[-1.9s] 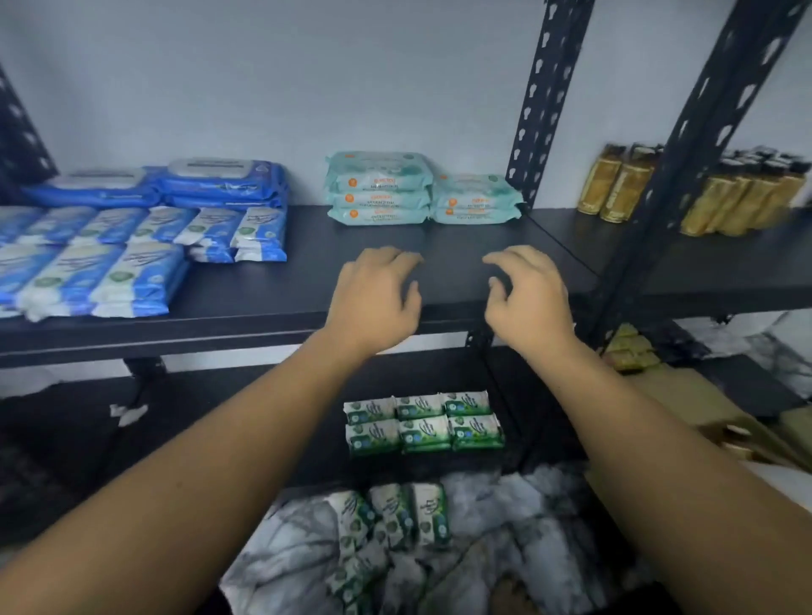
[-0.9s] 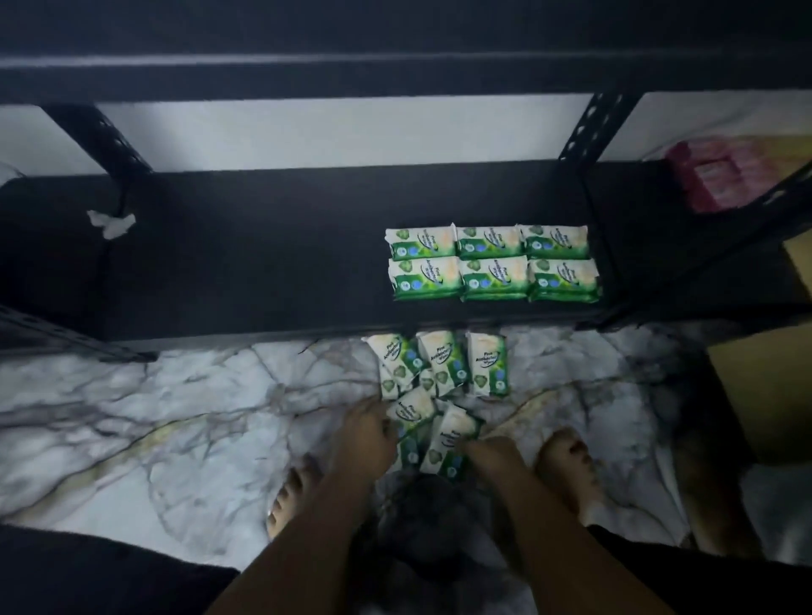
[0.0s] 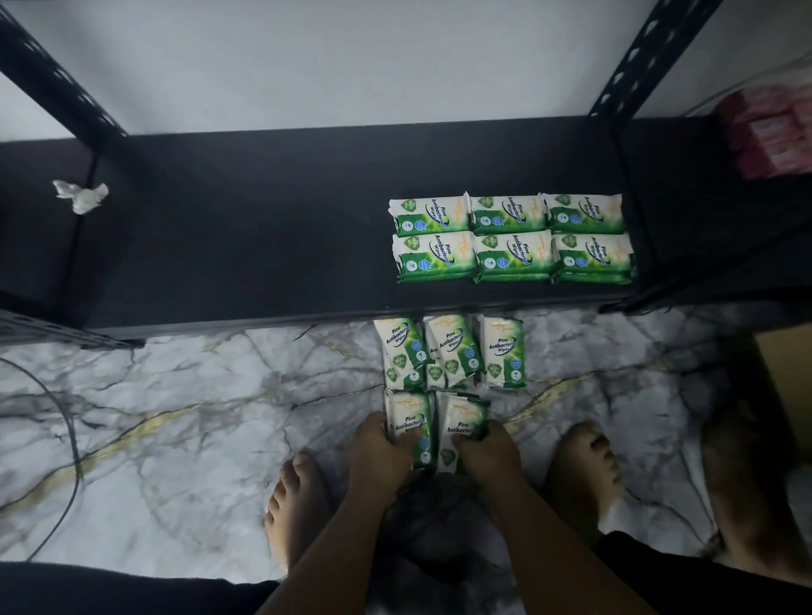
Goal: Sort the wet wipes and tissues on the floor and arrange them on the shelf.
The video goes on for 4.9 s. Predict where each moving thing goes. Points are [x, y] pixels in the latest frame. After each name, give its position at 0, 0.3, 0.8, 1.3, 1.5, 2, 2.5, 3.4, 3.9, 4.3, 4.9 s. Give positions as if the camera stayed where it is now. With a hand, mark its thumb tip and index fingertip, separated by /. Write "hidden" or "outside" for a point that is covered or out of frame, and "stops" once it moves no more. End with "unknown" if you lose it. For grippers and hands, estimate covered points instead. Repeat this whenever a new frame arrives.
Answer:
green and white wipe pack stack: [409, 425] [410, 426] [408, 434] [422, 410] [437, 385] hidden outside outside outside outside outside
green and white wipe pack stack: [459, 429] [458, 430] [462, 435] [509, 403] [585, 352] hidden outside outside outside outside outside
left hand: [415, 427]/[398, 430] [423, 425]/[398, 424] [419, 442]/[404, 425] [432, 426]/[411, 401] [453, 397]/[426, 367] unknown
right hand: [452, 436]/[470, 432] [449, 438]/[468, 431] [451, 444]/[474, 433] [496, 406]/[529, 401] [568, 353]/[630, 353] unknown

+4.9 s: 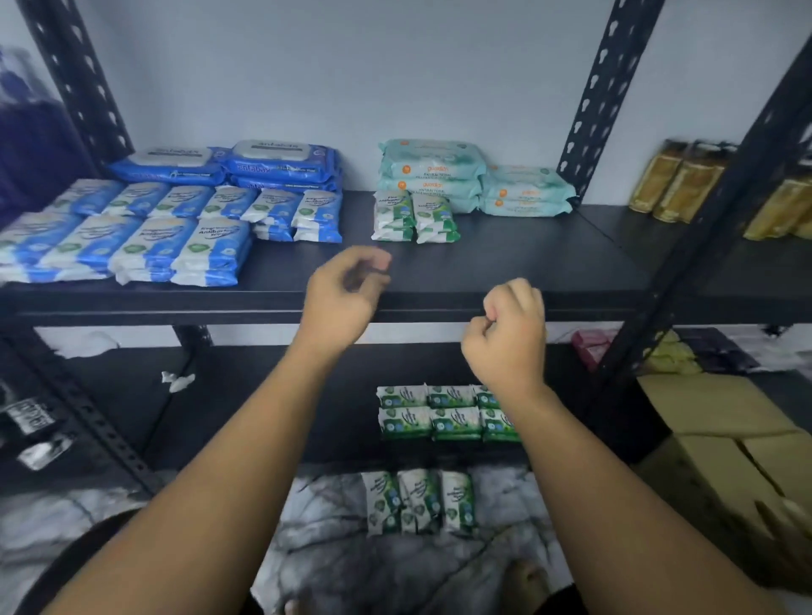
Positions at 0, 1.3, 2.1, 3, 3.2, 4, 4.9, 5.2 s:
green and white wipe pack stack: [420, 500] [425, 483] [438, 492] [505, 253] [507, 233] [494, 242] [480, 214] [474, 212]
green and white wipe pack stack: [458, 501] [456, 498] [471, 492] [563, 253] [559, 232] [542, 247] [513, 221] [507, 213]
left hand: [375, 281]/[388, 266] [433, 484]/[401, 483] [450, 504]/[433, 491] [512, 244]/[490, 241] [512, 215]/[471, 198] [481, 289]/[499, 250] [478, 247]/[484, 223] [463, 243]/[481, 216]
right hand: [492, 323]/[495, 321] [458, 504]/[463, 508] [472, 495]/[473, 491] [555, 252]/[565, 245] [557, 226]/[576, 218] [551, 286]/[542, 254] [532, 244]/[521, 224] [519, 240]/[509, 216]

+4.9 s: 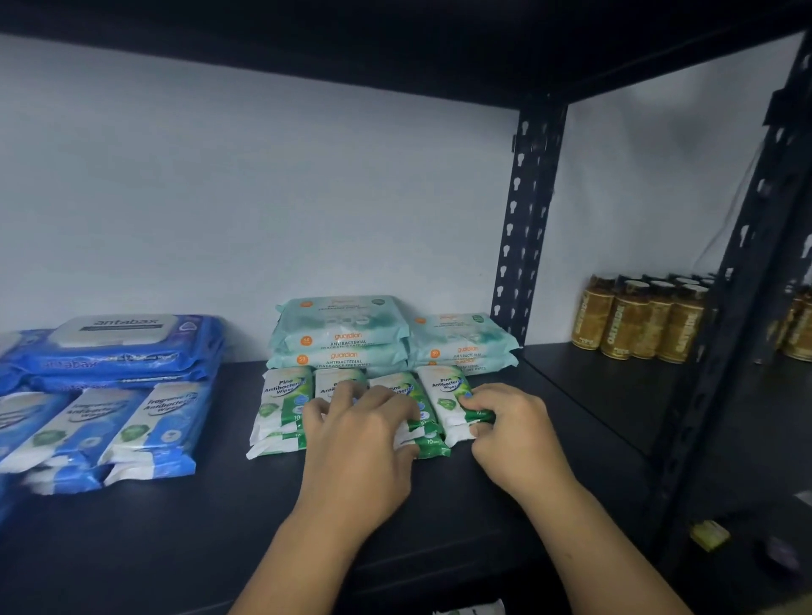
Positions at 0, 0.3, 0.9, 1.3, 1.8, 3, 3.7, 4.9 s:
green and white wipe pack stack: outside outside outside outside outside outside outside [459, 479]
green and white wipe pack stack: outside outside outside outside outside outside outside [530, 487]
left hand: [410, 454]/[414, 418] [389, 445]/[408, 402] [388, 461]/[382, 416] outside outside outside outside [453, 438]/[439, 445]
right hand: [483, 430]/[463, 402] [465, 429]/[446, 394] [496, 487]/[489, 425] [522, 610]/[549, 573] outside outside outside [524, 461]/[555, 489]

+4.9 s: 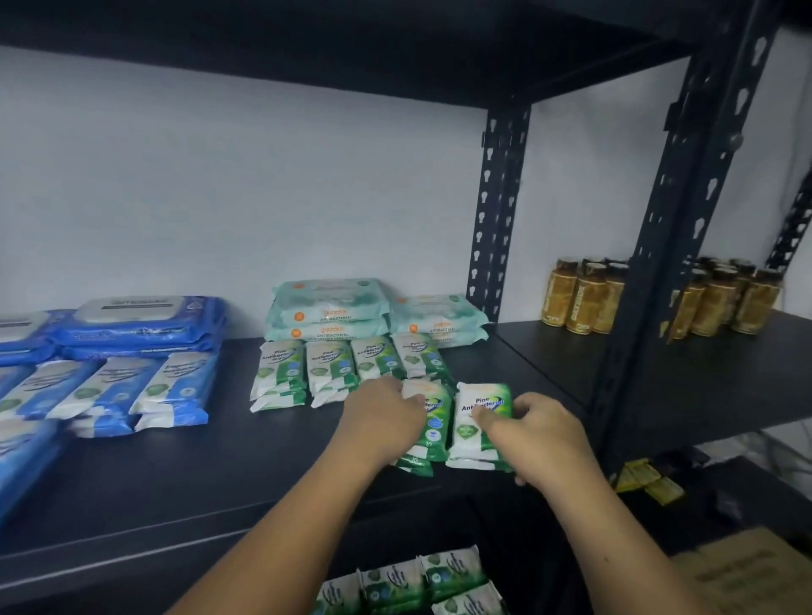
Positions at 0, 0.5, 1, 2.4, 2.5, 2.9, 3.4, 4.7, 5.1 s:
green and white wipe pack stack: [426, 424] [417, 423] [496, 405] [465, 357] stops
green and white wipe pack stack: [481, 425] [482, 427] [539, 401] [505, 353] stops
green and white wipe pack stack: [469, 604] [469, 604] [469, 604] [469, 604] [469, 604] [469, 604] [469, 614] outside outside
left hand: [421, 390]/[411, 397] [408, 467]/[421, 404] [497, 438]/[499, 390] [384, 447]/[366, 426] [347, 502]/[349, 494] outside/[336, 614] outside outside outside
right hand: [476, 404]/[500, 426] [472, 474]/[473, 429] [549, 450]/[533, 406] [530, 501]/[521, 447] [522, 533]/[512, 479] outside outside outside outside/[445, 583]

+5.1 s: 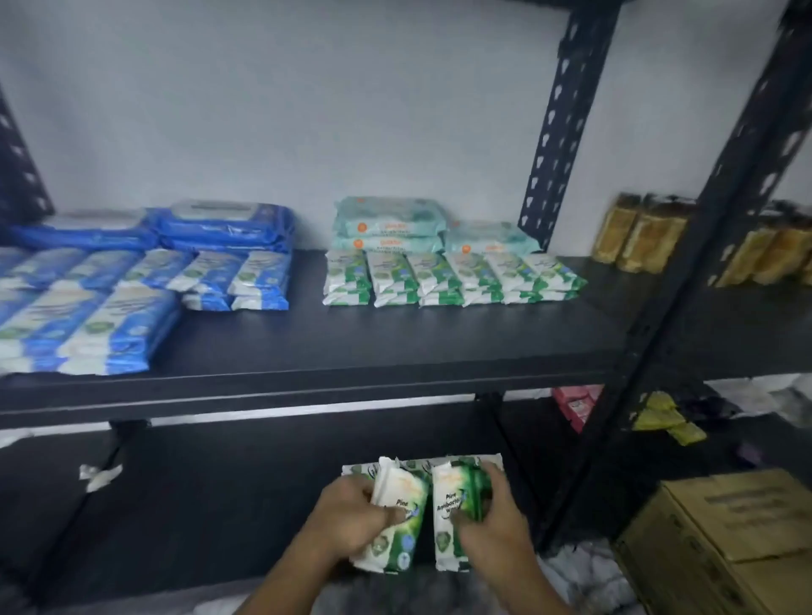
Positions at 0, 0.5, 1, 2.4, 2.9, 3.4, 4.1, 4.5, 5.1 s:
green and white wipe pack stack: [395, 514] [351, 377] [351, 328] [359, 314] [349, 320] stops
green and white wipe pack stack: [458, 514] [436, 369] [407, 341] [404, 320] stops
green and white wipe pack stack: [362, 470] [362, 470] [362, 470] [362, 470] [362, 470] [362, 470] [377, 474] [354, 486] [358, 504]
green and white wipe pack stack: [421, 464] [421, 464] [421, 464] [421, 464] [421, 464] [421, 464] [421, 470] [409, 473] [394, 503]
left hand: [402, 518]/[395, 510] [376, 359]/[335, 324] [360, 302]/[332, 310] [356, 347]/[365, 310] [344, 374]/[364, 351] [345, 483]/[363, 482] [363, 479]/[367, 471] [344, 493]/[338, 486] [358, 520]/[352, 498]
right hand: [456, 513]/[481, 460] [430, 360]/[476, 302] [405, 319]/[430, 280] [407, 346]/[401, 322] [475, 362]/[488, 355] [446, 500]/[443, 506] [421, 462]/[425, 480] [413, 469]/[423, 478] [393, 493]/[410, 494]

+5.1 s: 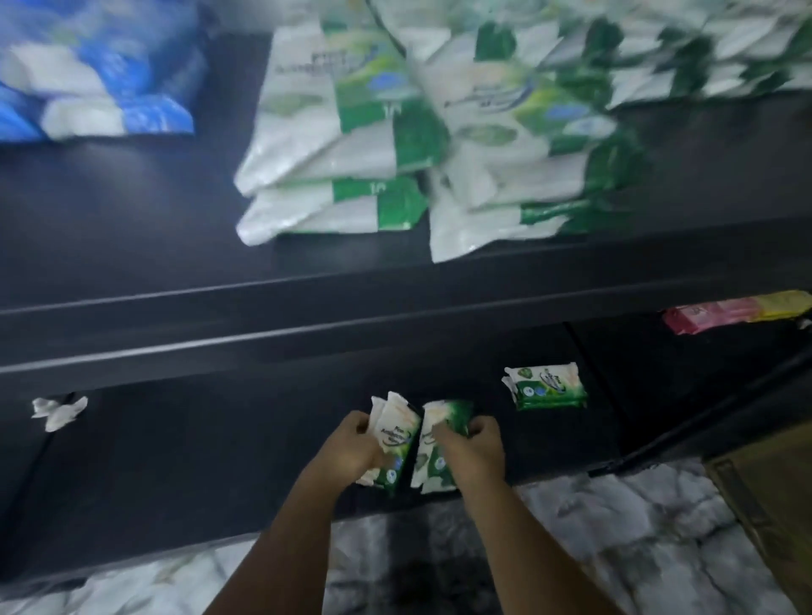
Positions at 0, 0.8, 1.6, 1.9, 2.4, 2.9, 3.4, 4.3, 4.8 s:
green and white wipe pack stack: [390, 440] outside [763, 37] outside [709, 126] [651, 111] [632, 105] [624, 125] [624, 125]
green and white wipe pack stack: [440, 444] hidden outside [801, 136] outside [762, 113] [763, 97] [776, 113] [776, 113]

